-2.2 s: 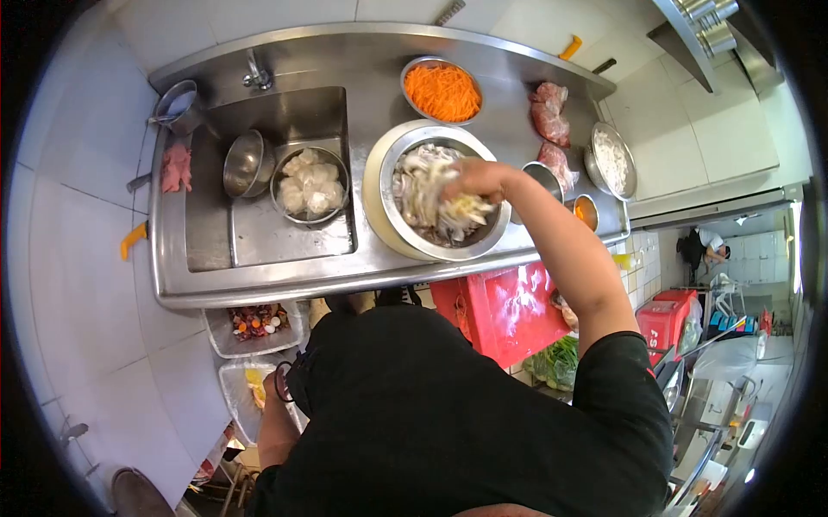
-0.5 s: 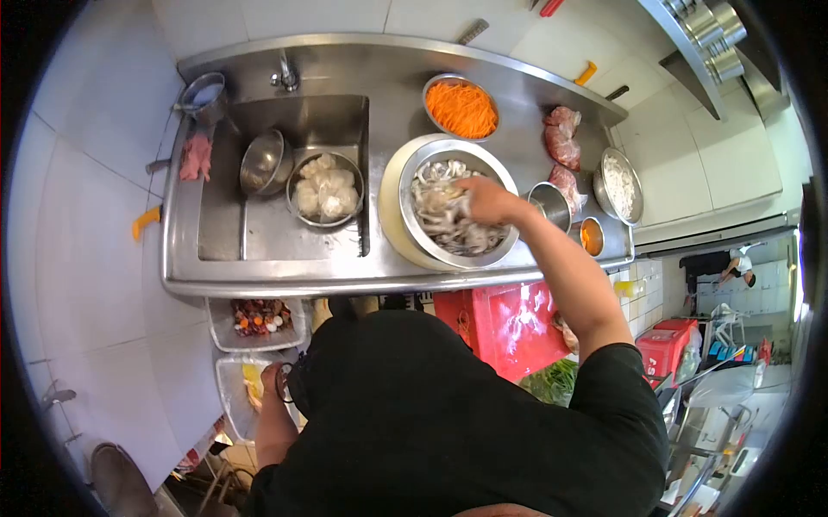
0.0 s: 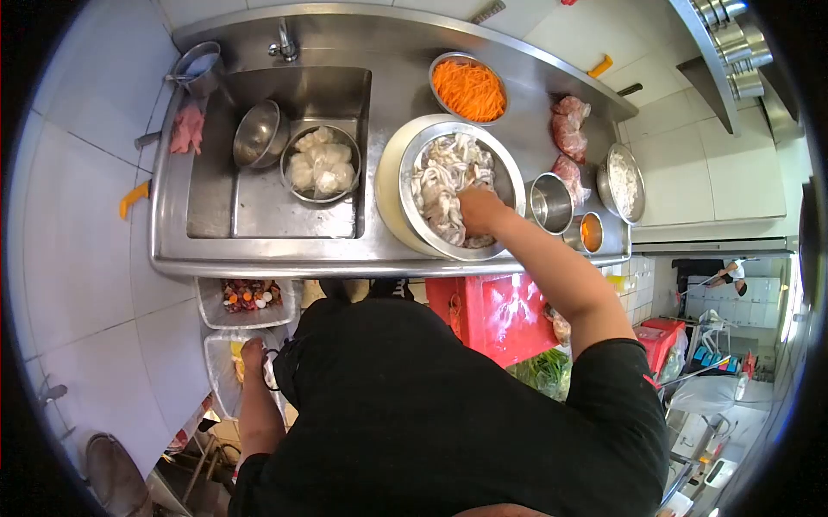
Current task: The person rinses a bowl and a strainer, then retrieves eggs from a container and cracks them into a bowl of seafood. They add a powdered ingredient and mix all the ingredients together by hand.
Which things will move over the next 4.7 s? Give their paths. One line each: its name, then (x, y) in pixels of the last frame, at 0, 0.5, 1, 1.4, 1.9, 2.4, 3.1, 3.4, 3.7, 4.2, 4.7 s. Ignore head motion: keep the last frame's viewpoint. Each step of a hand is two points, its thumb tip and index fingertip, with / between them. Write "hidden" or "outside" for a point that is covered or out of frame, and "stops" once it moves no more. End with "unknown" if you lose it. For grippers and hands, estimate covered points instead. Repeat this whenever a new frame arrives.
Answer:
left hand: (261, 335)/(261, 335) (269, 343)/(269, 345) (255, 320)/(254, 317) (272, 346)/(278, 349) (261, 326)/(264, 329) (267, 337)/(271, 336) (260, 321)/(261, 320) (269, 332)/(269, 332) (270, 333)/(271, 334) (265, 326)/(265, 320) (264, 345)/(266, 343)
right hand: (467, 229)/(461, 201) (475, 195)/(463, 181) (473, 209)/(450, 172) (454, 181)/(453, 169) (466, 187)/(468, 177) (456, 208)/(455, 176) (459, 209)/(448, 158) (451, 220)/(451, 199) (469, 193)/(471, 177) (458, 220)/(467, 196) (467, 214)/(454, 209)

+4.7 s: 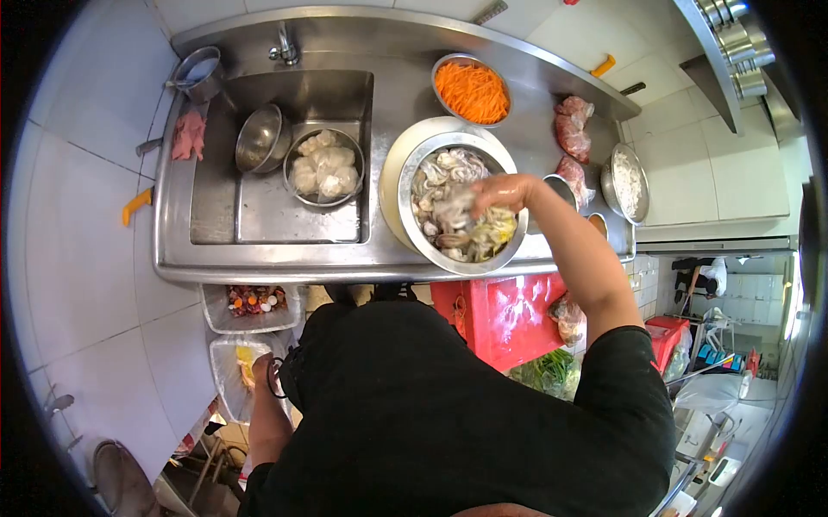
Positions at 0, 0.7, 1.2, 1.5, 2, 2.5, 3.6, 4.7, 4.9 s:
left hand: (270, 349)/(272, 347) (276, 339)/(277, 337) (276, 338)/(276, 335) (276, 336)/(278, 335) (274, 348)/(275, 348) (276, 333)/(277, 333) (276, 343)/(277, 341) (281, 362)/(283, 358) (278, 361)/(280, 358)
right hand: (473, 219)/(459, 213) (443, 201)/(449, 191) (469, 204)/(457, 171) (451, 257)/(438, 219) (446, 190)/(436, 157) (426, 197)/(424, 183) (482, 197)/(477, 183) (489, 192)/(476, 173) (488, 198)/(487, 166)

